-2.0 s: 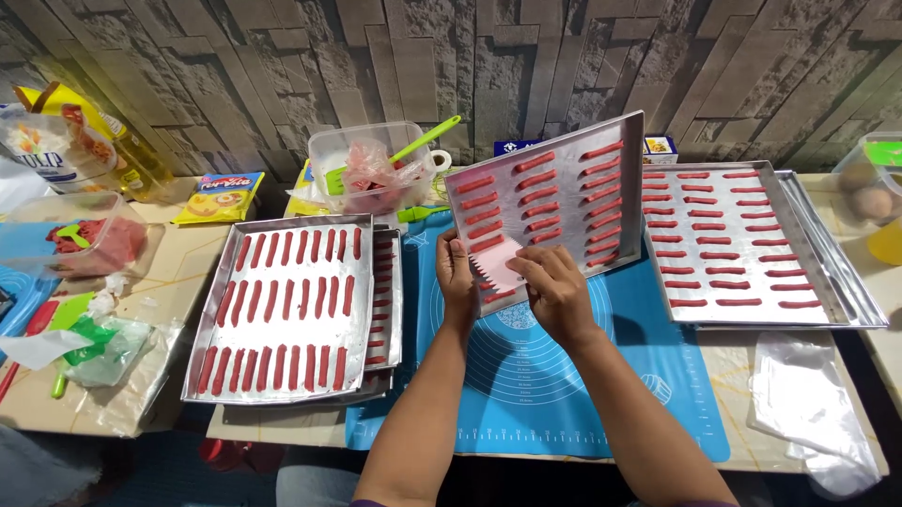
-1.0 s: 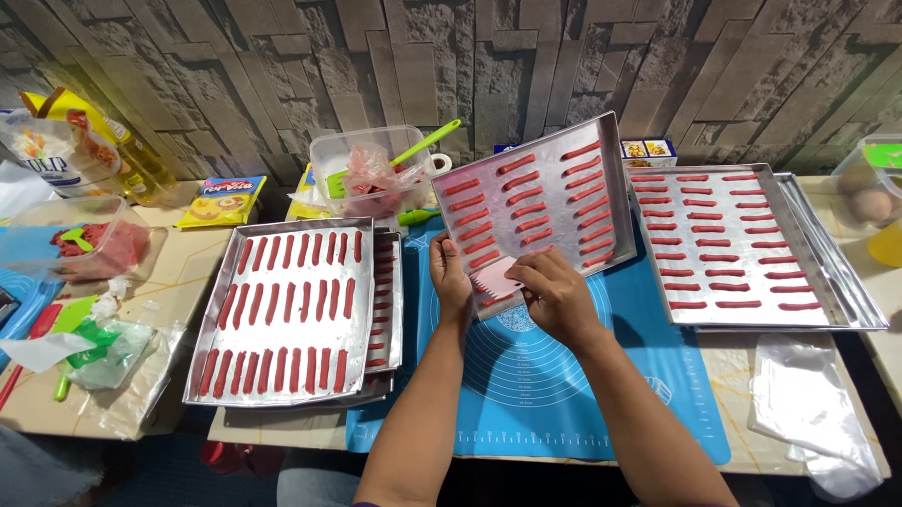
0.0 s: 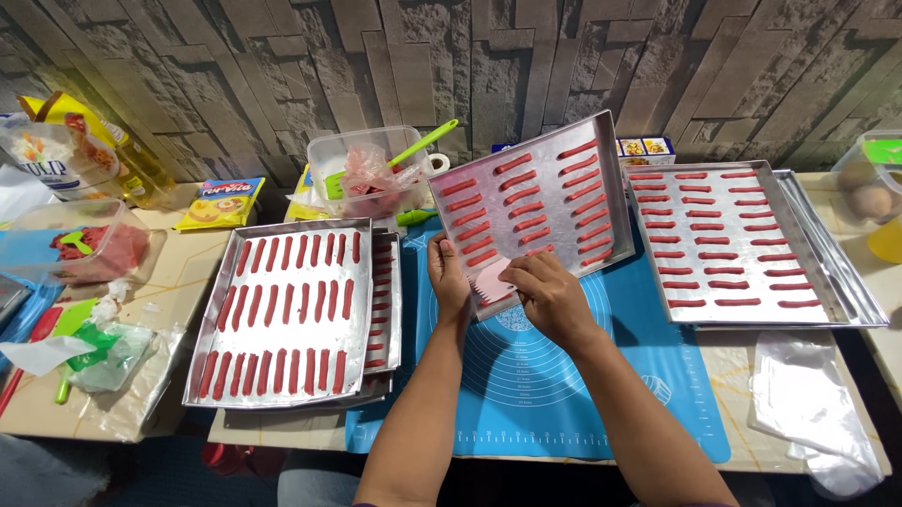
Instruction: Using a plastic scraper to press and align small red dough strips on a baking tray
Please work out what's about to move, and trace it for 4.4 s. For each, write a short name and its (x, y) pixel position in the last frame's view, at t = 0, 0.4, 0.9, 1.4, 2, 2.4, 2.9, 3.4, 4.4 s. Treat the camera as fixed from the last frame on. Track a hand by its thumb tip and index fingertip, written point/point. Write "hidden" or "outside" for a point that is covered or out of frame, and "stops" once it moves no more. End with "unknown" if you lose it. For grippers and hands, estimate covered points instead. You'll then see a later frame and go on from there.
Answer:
pink serrated plastic scraper: (495, 280) (494, 276) (495, 280) (495, 286) (495, 290) (491, 295) (491, 296) (495, 303) (530, 255)
metal baking tray with red dough strips: (530, 211) (527, 211) (527, 210) (523, 211) (516, 212) (515, 211) (512, 213) stops
left hand: (441, 238)/(457, 231) (438, 238)/(453, 231) (437, 235)/(451, 230) (432, 235)/(447, 230) (425, 237)/(439, 234) (425, 238)/(439, 235) (423, 238)/(437, 234) stops
right hand: (512, 280)/(501, 279) (518, 273)/(504, 276) (515, 277)/(501, 281) (516, 284)/(503, 286) (516, 288)/(508, 289) (514, 289)/(500, 293) (518, 294)/(501, 294) (515, 300)/(498, 302) (552, 254)/(536, 253)

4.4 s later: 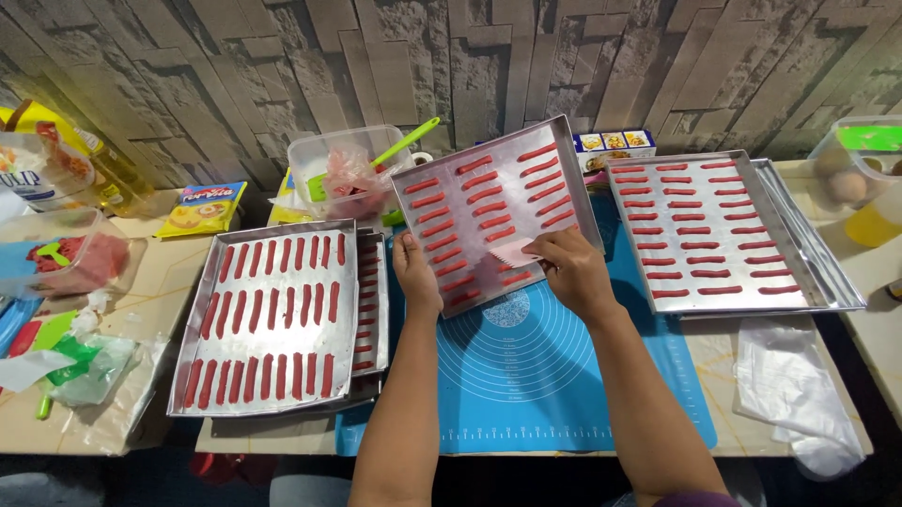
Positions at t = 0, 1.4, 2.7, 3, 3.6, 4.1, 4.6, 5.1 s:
pink serrated plastic scraper: (516, 252) (526, 251) (524, 252) (521, 254) (525, 236) (527, 245) stops
metal baking tray with red dough strips: (496, 215) (495, 215) (505, 215) (506, 218) (512, 220) stops
left hand: (404, 234)/(419, 231) (403, 235)/(419, 232) (412, 236)/(432, 232) (415, 237)/(433, 231) stops
right hand: (537, 251)/(522, 250) (549, 252)/(534, 248) (547, 247)/(531, 253) (544, 250)/(529, 253) (551, 240)/(531, 236) stops

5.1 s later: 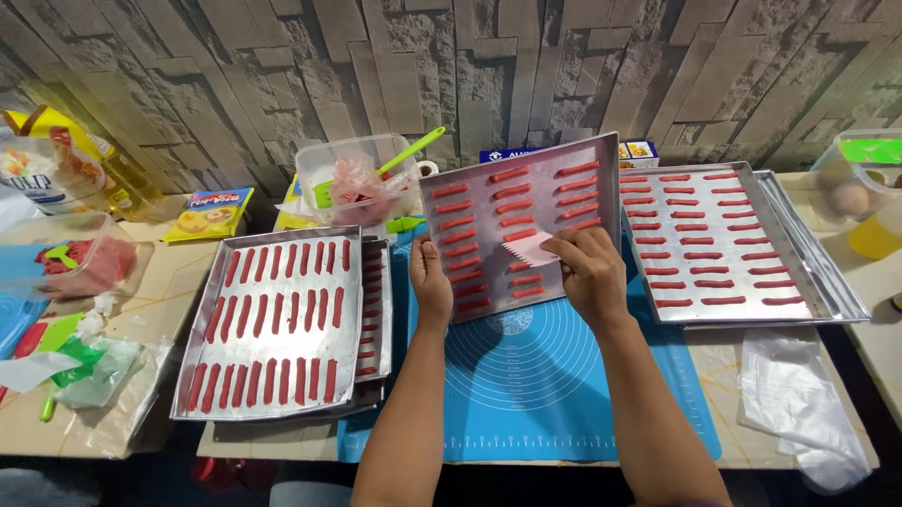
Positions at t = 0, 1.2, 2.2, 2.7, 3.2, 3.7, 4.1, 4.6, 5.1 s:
pink serrated plastic scraper: (534, 249) (537, 234) (549, 234) (552, 231) (560, 232) (560, 232) (562, 231) (563, 231) (570, 227)
metal baking tray with red dough strips: (520, 227) (528, 228) (542, 229) (543, 230) (552, 232) stops
left hand: (422, 245)/(443, 236) (427, 243)/(448, 237) (432, 250)/(456, 240) (433, 251)/(459, 242) (439, 254)/(463, 247) stops
right hand: (559, 246)/(538, 250) (563, 244)/(545, 237) (578, 242)/(557, 237) (579, 243)/(562, 233) (583, 242)/(569, 231) (583, 244)/(570, 235) (581, 244)/(575, 239) (582, 241)/(576, 236) (592, 236)/(584, 232)

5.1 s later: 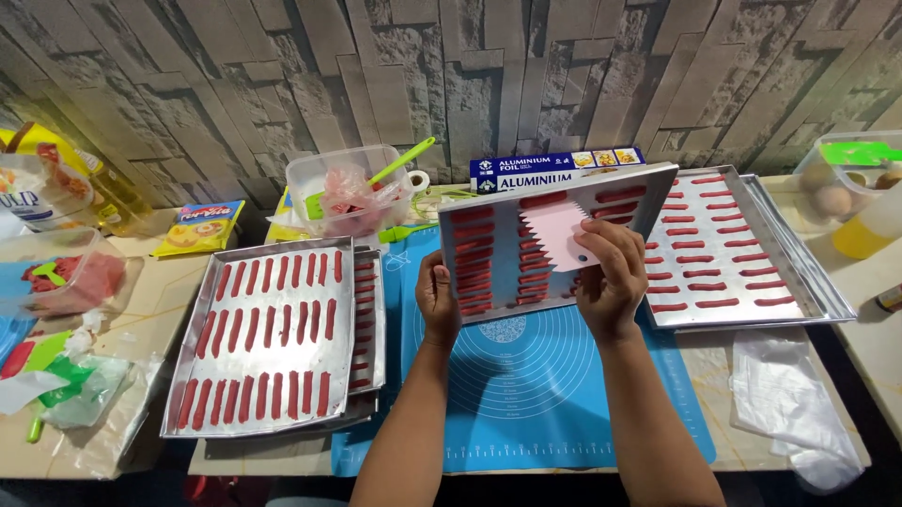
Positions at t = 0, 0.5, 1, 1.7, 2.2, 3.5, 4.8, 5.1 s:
pink serrated plastic scraper: (560, 234) (589, 213) (593, 209) (658, 188) outside (720, 202) (546, 245) (565, 241)
metal baking tray with red dough strips: (547, 244) (496, 237) (493, 240) (496, 216) (586, 238) (705, 249) stops
metal baking tray with red dough strips: (262, 337) (262, 337) (262, 337) (262, 337) (262, 337) (262, 337) (260, 340) (311, 291)
left hand: (433, 266)/(456, 256) (407, 253)/(424, 255) (403, 254)/(419, 255) (402, 253)/(420, 252) (483, 247)/(490, 252) (468, 229)/(471, 215) (156, 333)/(162, 338) (201, 297)/(220, 304)
right hand: (582, 242)/(574, 238) (601, 233)/(603, 223) (607, 225)/(605, 218) (673, 224)/(669, 210) (859, 264)/(874, 242) (713, 230)/(708, 218) (562, 261)/(562, 248) (581, 254)/(582, 243)

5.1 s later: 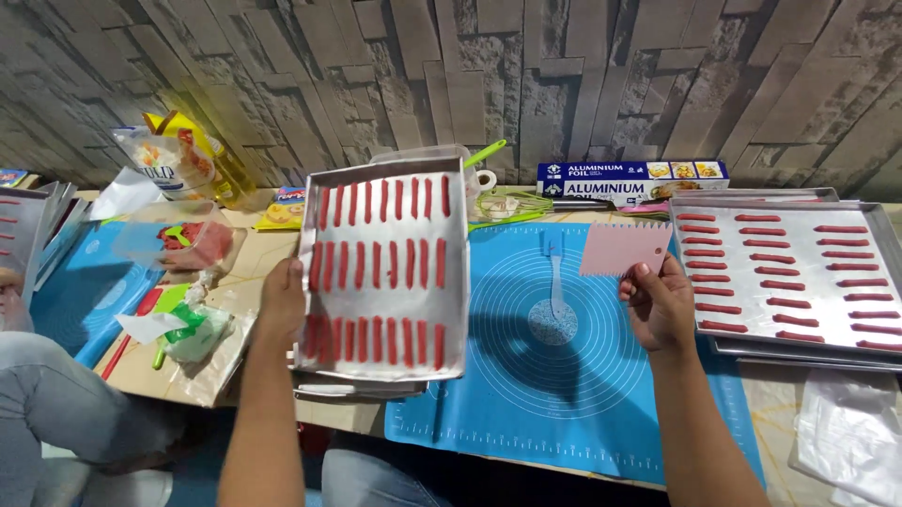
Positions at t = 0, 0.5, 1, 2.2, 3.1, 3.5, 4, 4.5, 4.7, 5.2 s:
pink serrated plastic scraper: (626, 249) (657, 252) (643, 239) (605, 217) (574, 227) (572, 223) (539, 220) (539, 221) (535, 221) (521, 231)
metal baking tray with red dough strips: (383, 270) (556, 246) (563, 240) (557, 240) (563, 238) (564, 238) (564, 238) (566, 238) stops
left hand: (295, 265)/(308, 273) (477, 230)/(480, 233) (482, 239)/(494, 243) (477, 241)/(482, 234) (483, 240)/(493, 232) stops
right hand: (641, 263)/(644, 253) (689, 252)/(687, 248) (664, 251)/(658, 243) (624, 222)/(609, 220) (596, 235)/(580, 234) (594, 231)/(580, 230) (559, 225)/(549, 226) (561, 229)/(550, 228) (559, 231)/(541, 229) (542, 237)/(526, 237)

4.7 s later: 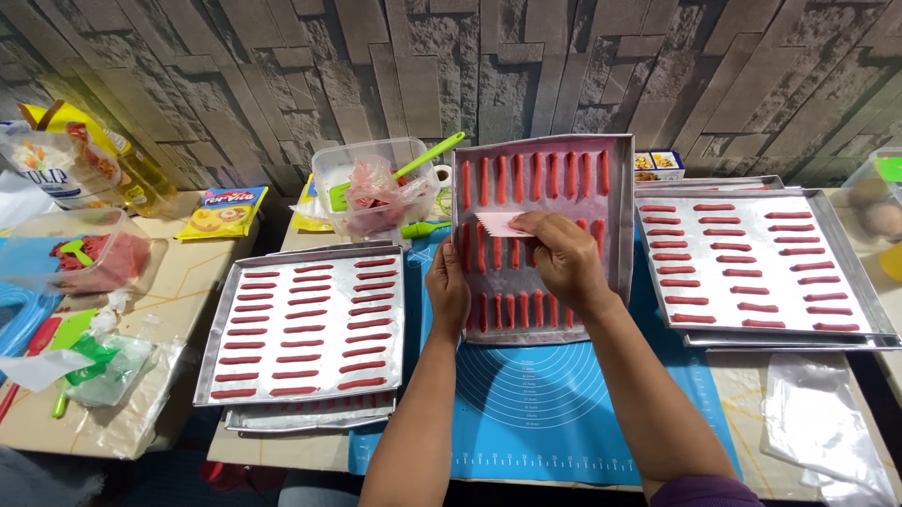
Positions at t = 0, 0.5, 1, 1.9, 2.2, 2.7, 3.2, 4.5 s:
pink serrated plastic scraper: (506, 224) (490, 236) (488, 236) (497, 287) (498, 290) (498, 291) (512, 293) (533, 286)
right hand: (531, 234)/(513, 233) (514, 242)/(497, 243) (514, 246)/(491, 245) (523, 291)/(502, 291) (523, 297)/(504, 299) (514, 301)/(500, 301) (538, 296)/(523, 299) (564, 286)/(547, 290)

